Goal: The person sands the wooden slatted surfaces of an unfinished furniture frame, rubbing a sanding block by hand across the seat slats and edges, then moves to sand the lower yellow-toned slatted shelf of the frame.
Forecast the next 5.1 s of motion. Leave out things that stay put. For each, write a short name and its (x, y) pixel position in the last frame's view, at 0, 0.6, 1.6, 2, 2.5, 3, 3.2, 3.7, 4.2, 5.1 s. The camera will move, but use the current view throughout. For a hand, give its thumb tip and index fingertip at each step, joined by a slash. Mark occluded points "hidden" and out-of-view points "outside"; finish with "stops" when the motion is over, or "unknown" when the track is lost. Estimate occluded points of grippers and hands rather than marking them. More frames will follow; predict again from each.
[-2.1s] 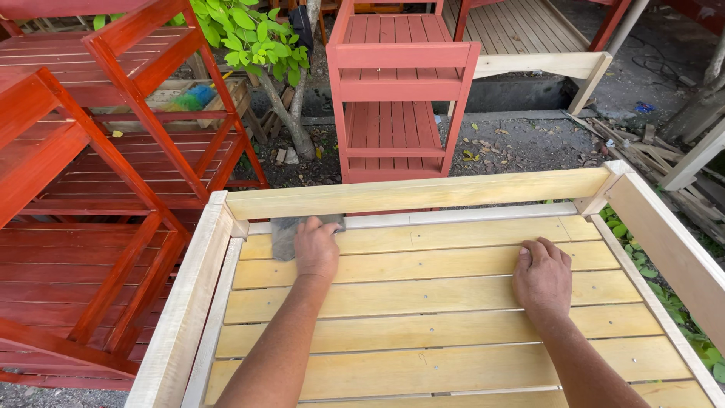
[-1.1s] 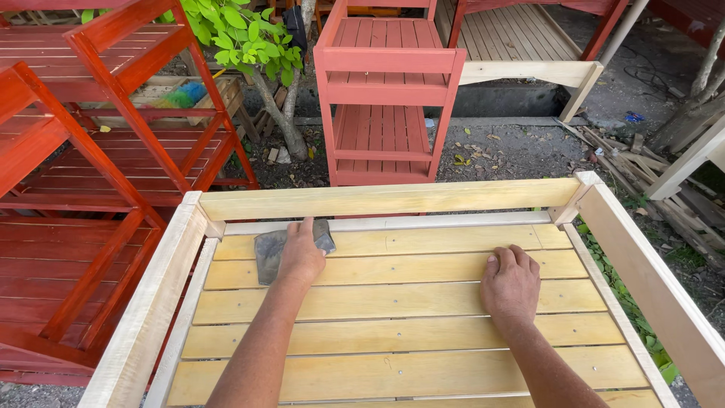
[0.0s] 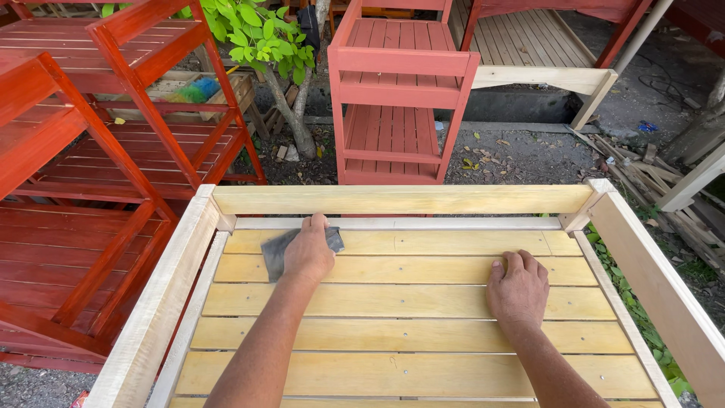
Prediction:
grey sandpaper sheet: (294, 249) (293, 233) (251, 234) (259, 236) (256, 235) (263, 240) (287, 236) (288, 235) (323, 234) (379, 235)
left hand: (330, 253)/(323, 226) (326, 241)/(333, 230) (289, 241)/(299, 230) (295, 238)/(301, 227) (283, 241)/(291, 229) (302, 240)/(308, 230) (318, 240)/(323, 234) (318, 244)/(324, 235) (348, 243)/(356, 234) (409, 242)/(413, 237)
right hand: (497, 263)/(507, 256) (497, 263)/(509, 256) (489, 267)/(505, 258) (489, 267)/(505, 258) (485, 268)/(503, 258) (484, 270)/(502, 259) (484, 270)/(501, 260) (484, 271)/(501, 260) (483, 272)/(498, 259) (538, 279)/(536, 263)

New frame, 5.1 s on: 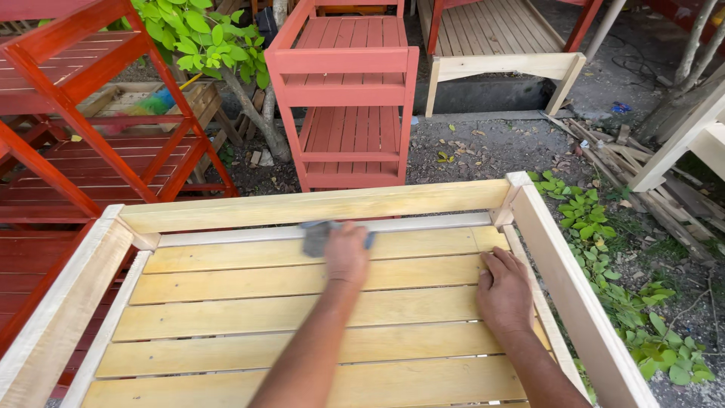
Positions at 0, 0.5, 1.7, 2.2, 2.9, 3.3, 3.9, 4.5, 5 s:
grey sandpaper sheet: (328, 237) (368, 233) (256, 239) (234, 256) (236, 294) (312, 286) (251, 290) (281, 281) (288, 320)
left hand: (359, 242)/(364, 236) (405, 238)/(408, 233) (287, 242)/(295, 230) (262, 259)/(246, 241) (263, 308)/(284, 294) (325, 309)/(339, 306) (268, 307)/(283, 304) (299, 300)/(312, 296) (311, 337)/(326, 334)
right hand: (485, 270)/(484, 255) (481, 269)/(479, 251) (489, 267)/(484, 247) (488, 264)/(484, 245) (491, 261)/(488, 243) (440, 278)/(436, 260) (428, 292)/(428, 270) (443, 299)/(438, 277) (454, 310)/(450, 286)

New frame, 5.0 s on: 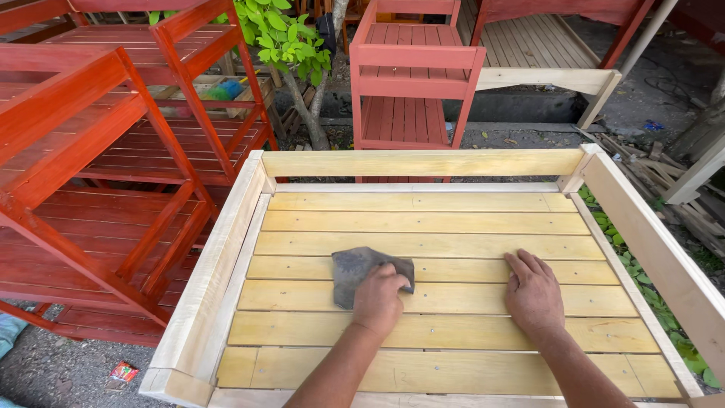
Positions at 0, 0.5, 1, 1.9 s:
grey sandpaper sheet: (367, 274) (325, 270) (270, 271) (501, 261)
left hand: (386, 289)/(400, 288) (348, 281)/(361, 276) (301, 278)/(312, 273) (537, 281)/(540, 280)
right hand: (514, 274)/(510, 254) (522, 283)/(517, 263) (585, 298)/(582, 278) (613, 303)/(608, 282)

